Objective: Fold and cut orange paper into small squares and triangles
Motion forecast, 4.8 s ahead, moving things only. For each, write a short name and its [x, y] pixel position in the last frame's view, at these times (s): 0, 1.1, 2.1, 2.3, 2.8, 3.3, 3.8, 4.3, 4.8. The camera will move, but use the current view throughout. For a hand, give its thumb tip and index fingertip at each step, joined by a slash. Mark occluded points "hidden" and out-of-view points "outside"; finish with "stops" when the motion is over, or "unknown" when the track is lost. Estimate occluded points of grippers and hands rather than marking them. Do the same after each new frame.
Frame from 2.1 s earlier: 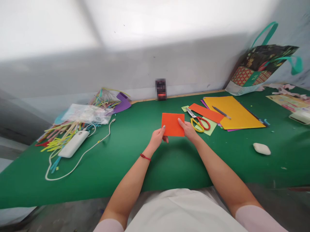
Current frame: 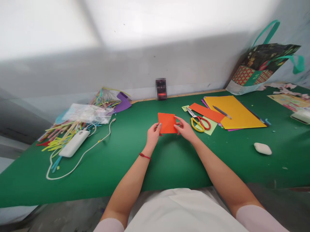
folded orange paper: [167, 124] [164, 122] [172, 116] [173, 116] [164, 125] [166, 127] [166, 125] [162, 124] [160, 121]
left hand: [162, 123]/[163, 124] [166, 125]/[162, 120] [163, 125]/[164, 122] [163, 125]/[164, 122] [162, 122]/[165, 123] [161, 123]/[163, 123] [162, 123]/[162, 122] [159, 122]/[158, 120] [154, 120]/[154, 119]
right hand: [174, 126]/[174, 116] [166, 131]/[169, 116] [178, 117]/[175, 119] [175, 120]/[175, 118] [173, 127]/[169, 118] [177, 128]/[167, 119] [174, 122]/[172, 121] [197, 125]/[201, 121] [195, 123]/[197, 123]

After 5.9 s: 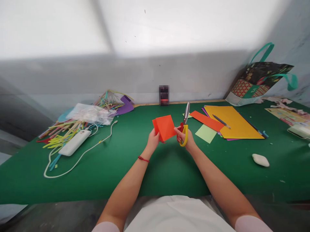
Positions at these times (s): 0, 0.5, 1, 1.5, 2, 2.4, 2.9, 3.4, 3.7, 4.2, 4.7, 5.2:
folded orange paper: [164, 128] [164, 128] [169, 124] [165, 127] [162, 122] [159, 103] [162, 106] [166, 109] [166, 110] [166, 110] [166, 110] [164, 108]
scissors with red and yellow handles: [185, 127] [176, 128] [191, 128] [187, 129] [190, 125] [180, 129] [172, 135] stops
left hand: [163, 128]/[162, 126] [163, 128]/[161, 127] [160, 128]/[161, 126] [157, 131]/[160, 128] [155, 125]/[153, 124] [151, 108]/[150, 106] [152, 110]/[151, 110] [156, 111]/[156, 111] stops
right hand: [174, 128]/[178, 130] [171, 131]/[175, 130] [181, 125]/[184, 128] [177, 126]/[184, 132] [182, 122]/[185, 129] [174, 127]/[175, 134] [167, 135]/[167, 141] [169, 134]/[168, 140] stops

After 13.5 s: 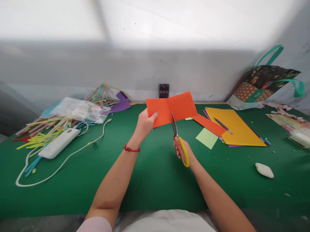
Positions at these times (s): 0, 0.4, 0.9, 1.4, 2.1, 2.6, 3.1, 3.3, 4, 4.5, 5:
folded orange paper: [170, 110] [170, 110] [174, 113] [174, 114] [174, 115] [174, 115] [174, 114] [173, 115] [178, 117] [180, 118] [182, 120]
left hand: [158, 113]/[159, 111] [157, 114]/[158, 111] [160, 116]/[161, 116] [162, 117]/[163, 117] [162, 117]/[163, 117] [162, 117]/[163, 117] [162, 117]/[162, 118] [162, 117]/[162, 117] [165, 119]/[164, 121] [167, 121]/[166, 121] [168, 122]/[167, 123]
right hand: [174, 136]/[175, 146] [173, 137]/[176, 146] [174, 137]/[171, 143] [176, 135]/[175, 145] [175, 135]/[176, 146] [174, 135]/[176, 146] [173, 136]/[177, 146] [173, 136]/[177, 146] [179, 134]/[175, 144] [181, 134]/[174, 142] [182, 134]/[175, 142]

